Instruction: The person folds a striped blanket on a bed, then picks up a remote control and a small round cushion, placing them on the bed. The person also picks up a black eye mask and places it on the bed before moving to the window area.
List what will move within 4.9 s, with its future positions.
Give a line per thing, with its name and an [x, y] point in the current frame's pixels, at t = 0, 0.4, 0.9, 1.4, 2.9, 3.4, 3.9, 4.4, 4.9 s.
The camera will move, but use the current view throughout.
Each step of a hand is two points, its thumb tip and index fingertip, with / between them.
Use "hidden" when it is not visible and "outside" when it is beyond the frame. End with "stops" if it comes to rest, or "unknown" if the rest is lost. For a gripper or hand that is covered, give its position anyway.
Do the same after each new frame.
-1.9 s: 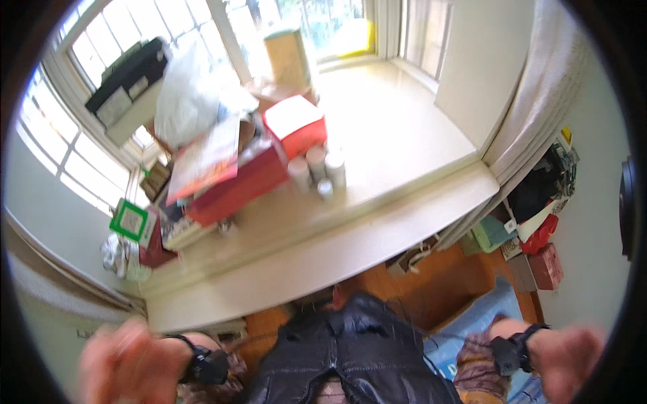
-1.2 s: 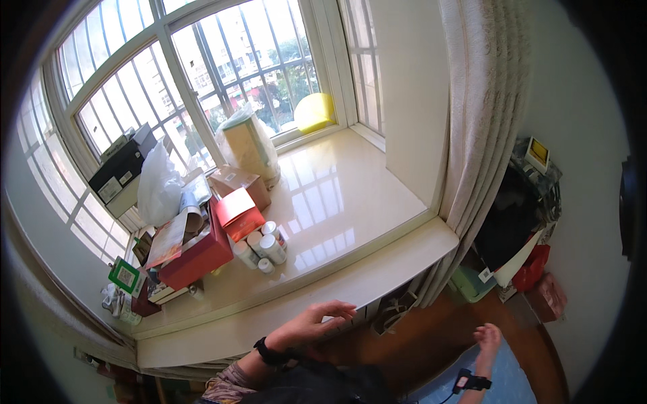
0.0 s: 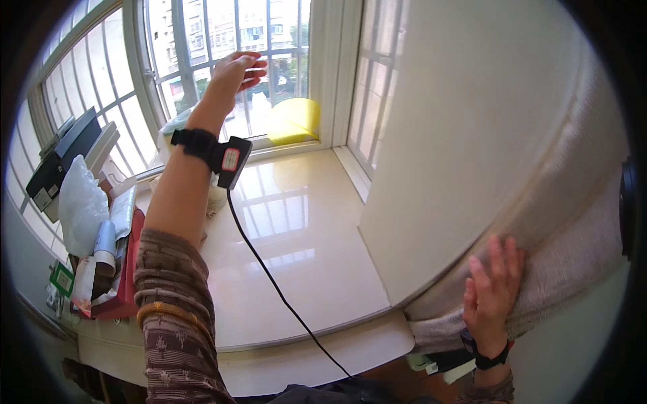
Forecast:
yellow hand fan: [293, 121] [293, 121] [293, 121] [279, 108] [299, 159] [351, 152] [365, 148] [381, 153] [379, 150]
left hand: [257, 63]/[266, 61] [268, 112]/[267, 110] [280, 116]/[267, 106] [257, 107]/[253, 105] [265, 159]/[261, 157] [338, 124]/[336, 120] [360, 118]/[362, 117] [380, 120]/[384, 115] [379, 138]/[374, 121]
right hand: [473, 285]/[471, 265] [476, 255]/[489, 226] [482, 265]/[495, 238] [482, 262]/[495, 234] [474, 249]/[481, 222] [475, 245]/[483, 218] [484, 254]/[495, 230] [486, 262]/[497, 245] [477, 257]/[490, 230]

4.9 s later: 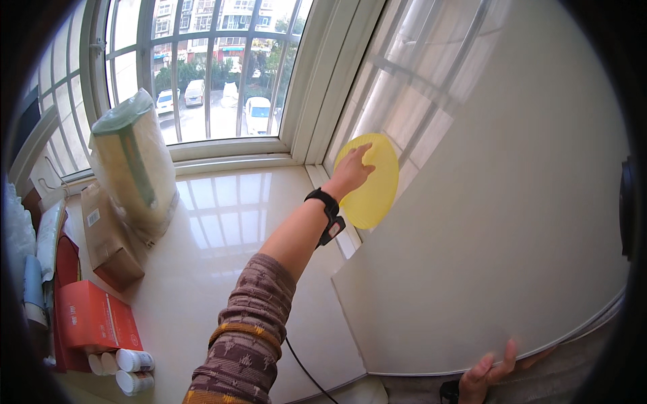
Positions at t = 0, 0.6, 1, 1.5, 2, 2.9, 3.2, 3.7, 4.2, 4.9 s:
left hand: [373, 169]/[368, 145] [337, 235]/[346, 233] [270, 380]/[267, 383] outside outside [228, 386]/[199, 364] [310, 377]/[284, 350] [349, 383]/[347, 359] outside/[236, 399] outside
right hand: [492, 363]/[517, 343] [490, 349]/[506, 330] [482, 368]/[508, 348] outside outside outside outside outside outside outside

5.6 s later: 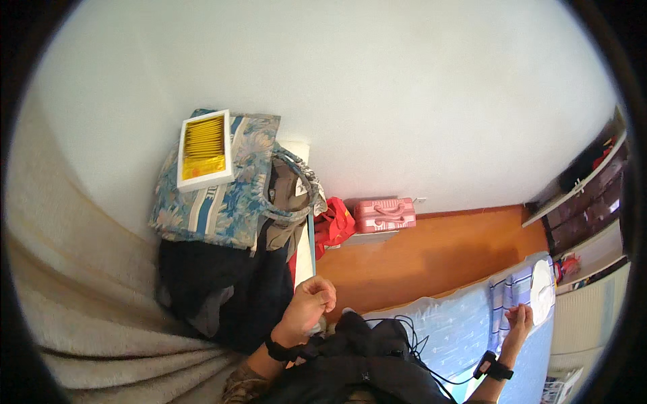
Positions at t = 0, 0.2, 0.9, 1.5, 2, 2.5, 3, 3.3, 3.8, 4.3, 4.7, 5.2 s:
left hand: [331, 292]/[326, 296] [328, 270]/[327, 282] [426, 224]/[421, 205] [484, 168]/[484, 172] [530, 166]/[531, 166] [542, 164]/[542, 164] [559, 172]/[560, 173] [563, 170]/[563, 172] [575, 188]/[575, 188] [592, 213]/[594, 216] [596, 214]/[597, 216] [595, 200]/[595, 201]
right hand: [523, 307]/[519, 305] [516, 317]/[512, 316] [505, 209]/[502, 209] [568, 269]/[563, 270] [543, 286]/[540, 287] [528, 273]/[536, 270] [536, 276]/[535, 278] [560, 261]/[559, 261] [575, 223]/[575, 224] [589, 250]/[588, 250] [595, 239]/[593, 239] [597, 216]/[596, 216]

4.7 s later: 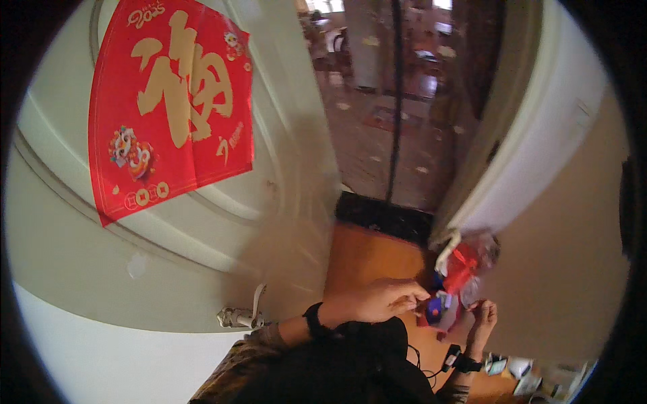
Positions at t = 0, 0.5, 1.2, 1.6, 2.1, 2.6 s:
brown mesh door curtain: [397, 113] [397, 113] [409, 50] [324, 58] hidden hidden
left hand: [415, 307]/[428, 297] [391, 152]/[398, 153] [402, 64]/[407, 57] [333, 40]/[328, 37] [321, 45]/[323, 44] [283, 59]/[284, 60]
right hand: [487, 302]/[480, 305] [453, 167]/[449, 171] [402, 60]/[400, 64] [441, 49]/[439, 52] [425, 50]/[425, 53] [351, 51]/[351, 52]

